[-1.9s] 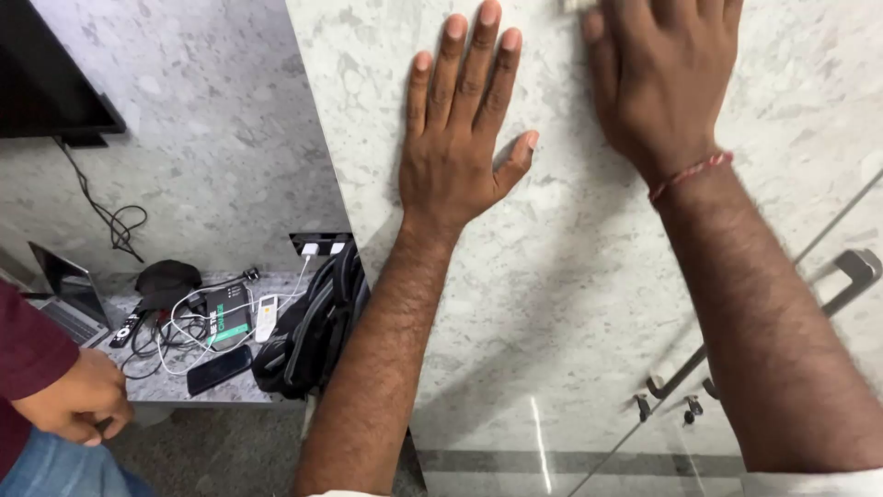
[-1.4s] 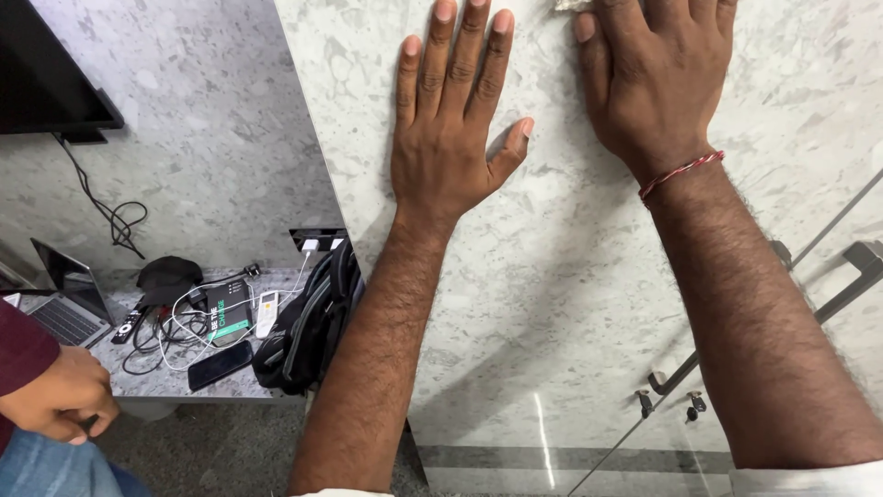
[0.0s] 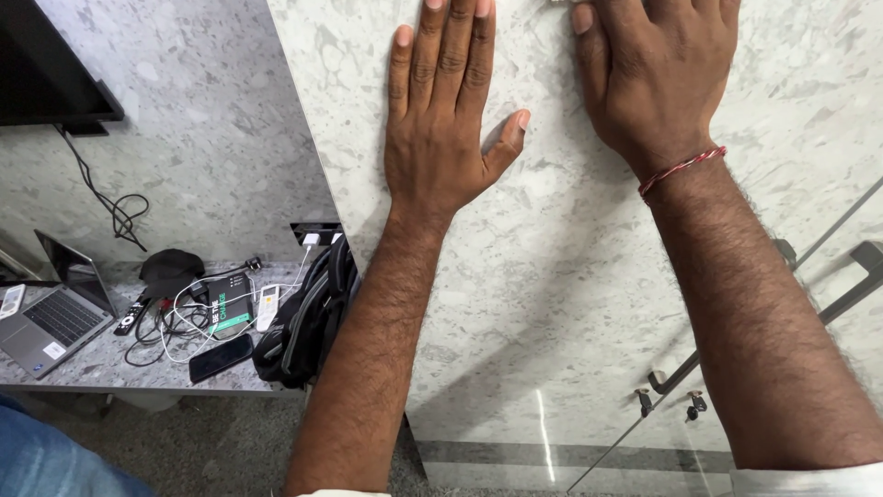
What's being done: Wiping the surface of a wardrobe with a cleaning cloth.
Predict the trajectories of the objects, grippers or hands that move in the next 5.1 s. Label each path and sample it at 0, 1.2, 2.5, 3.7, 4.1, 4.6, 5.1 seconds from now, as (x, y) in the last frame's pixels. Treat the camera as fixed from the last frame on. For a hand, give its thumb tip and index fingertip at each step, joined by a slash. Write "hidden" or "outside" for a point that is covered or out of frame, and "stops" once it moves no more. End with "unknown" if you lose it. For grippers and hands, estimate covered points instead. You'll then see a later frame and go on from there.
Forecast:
small white cleaning cloth: hidden hidden outside hidden (686, 51) (657, 126) (648, 137)
left hand: (530, 102)/(481, 13) (532, 70)/outside (537, 61)/outside (538, 68)/outside (528, 126)/(470, 48) (524, 159)/(471, 82) (523, 166)/(468, 92)

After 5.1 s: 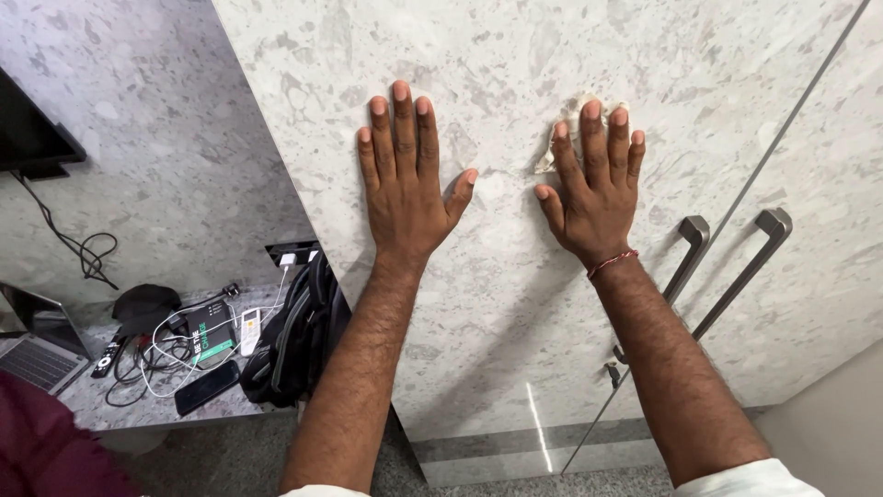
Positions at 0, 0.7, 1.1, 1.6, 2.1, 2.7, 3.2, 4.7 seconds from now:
small white cleaning cloth: (577, 134) (577, 134) (577, 136) (578, 138) (576, 139) (572, 117) (572, 119) (530, 147)
left hand: (475, 167)/(421, 106) (475, 171)/(422, 108) (477, 170)/(423, 108) (475, 171)/(423, 111) (475, 173)/(422, 112) (477, 174)/(426, 117) (478, 176)/(427, 117) (467, 193)/(414, 136)
right hand: (537, 183)/(560, 122) (533, 187)/(560, 124) (534, 185)/(562, 123) (533, 187)/(562, 125) (532, 187)/(559, 126) (521, 174)/(555, 106) (518, 176)/(556, 108) (486, 202)/(515, 134)

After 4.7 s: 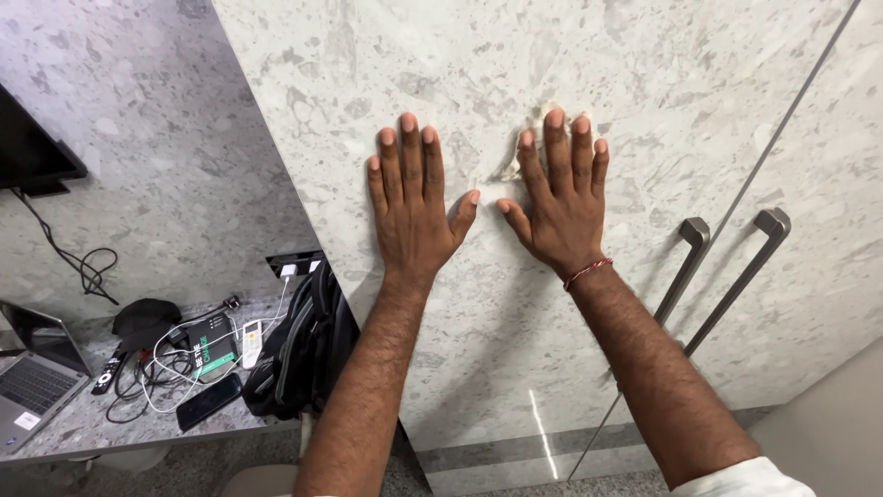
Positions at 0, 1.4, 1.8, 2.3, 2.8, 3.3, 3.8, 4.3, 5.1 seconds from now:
small white cleaning cloth: (541, 142) (558, 172) (560, 173) (567, 172) (565, 172) (627, 172) (589, 181) (551, 191) (638, 188)
left hand: (478, 188)/(426, 130) (493, 206)/(448, 158) (494, 208)/(450, 161) (503, 217)/(458, 175) (501, 220)/(459, 173) (498, 211)/(442, 159) (500, 211)/(450, 161) (498, 218)/(457, 169) (496, 226)/(453, 181)
right hand: (495, 197)/(526, 130) (514, 223)/(545, 163) (514, 223)/(547, 166) (517, 219)/(554, 163) (517, 219)/(554, 164) (577, 209)/(619, 157) (535, 226)/(583, 171) (513, 236)/(542, 184) (586, 226)/(636, 172)

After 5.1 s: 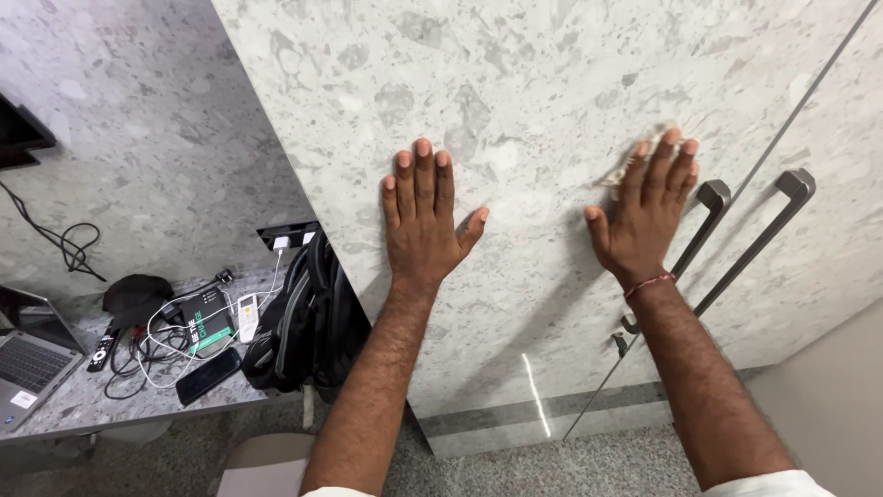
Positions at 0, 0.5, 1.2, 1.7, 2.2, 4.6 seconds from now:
small white cleaning cloth: (646, 160) (586, 23) (546, 78) (499, 82) (449, 86) hidden
left hand: (487, 206)/(440, 156) (511, 128)/(442, 43) (499, 113)/(446, 24) (408, 30)/outside (405, 48)/outside outside
right hand: (587, 204)/(643, 142) (569, 59)/outside (499, 152)/(531, 69) (445, 27)/outside (422, 149)/(430, 66) unknown

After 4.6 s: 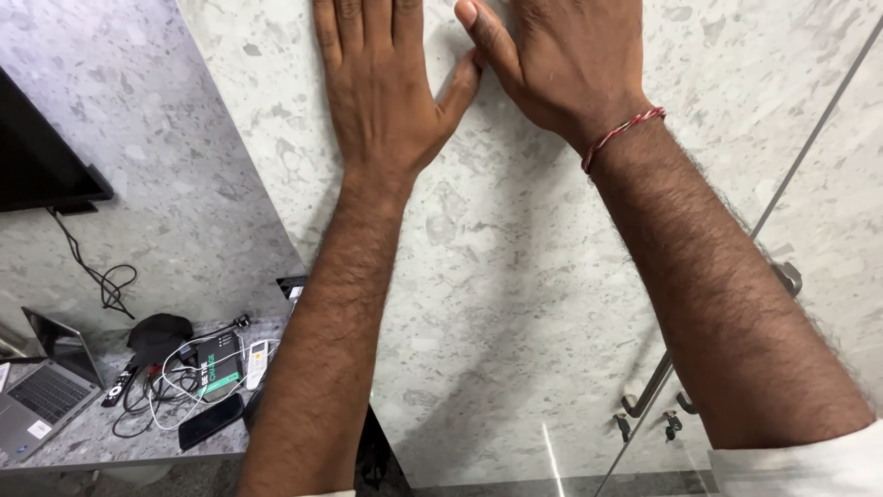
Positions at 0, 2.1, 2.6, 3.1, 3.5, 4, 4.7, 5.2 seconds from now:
left hand: (480, 49)/outside (495, 32)/outside (466, 9)/outside outside (466, 0)/outside outside outside outside

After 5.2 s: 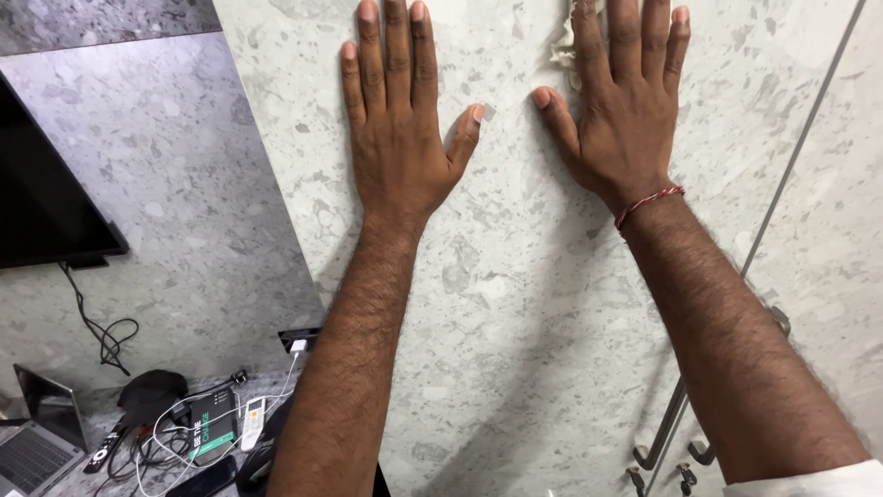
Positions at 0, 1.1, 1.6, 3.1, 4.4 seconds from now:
small white cleaning cloth: (570, 41) (607, 70) (609, 79) (628, 79) (452, 109)
left hand: (486, 97)/(414, 14) (496, 143)/(428, 63) (497, 156)/(432, 78) (525, 159)/(471, 88) (403, 176)/(351, 112)
right hand: (531, 85)/outside (537, 146)/(588, 53) (539, 151)/(592, 61) (550, 152)/(614, 63) (422, 169)/(447, 85)

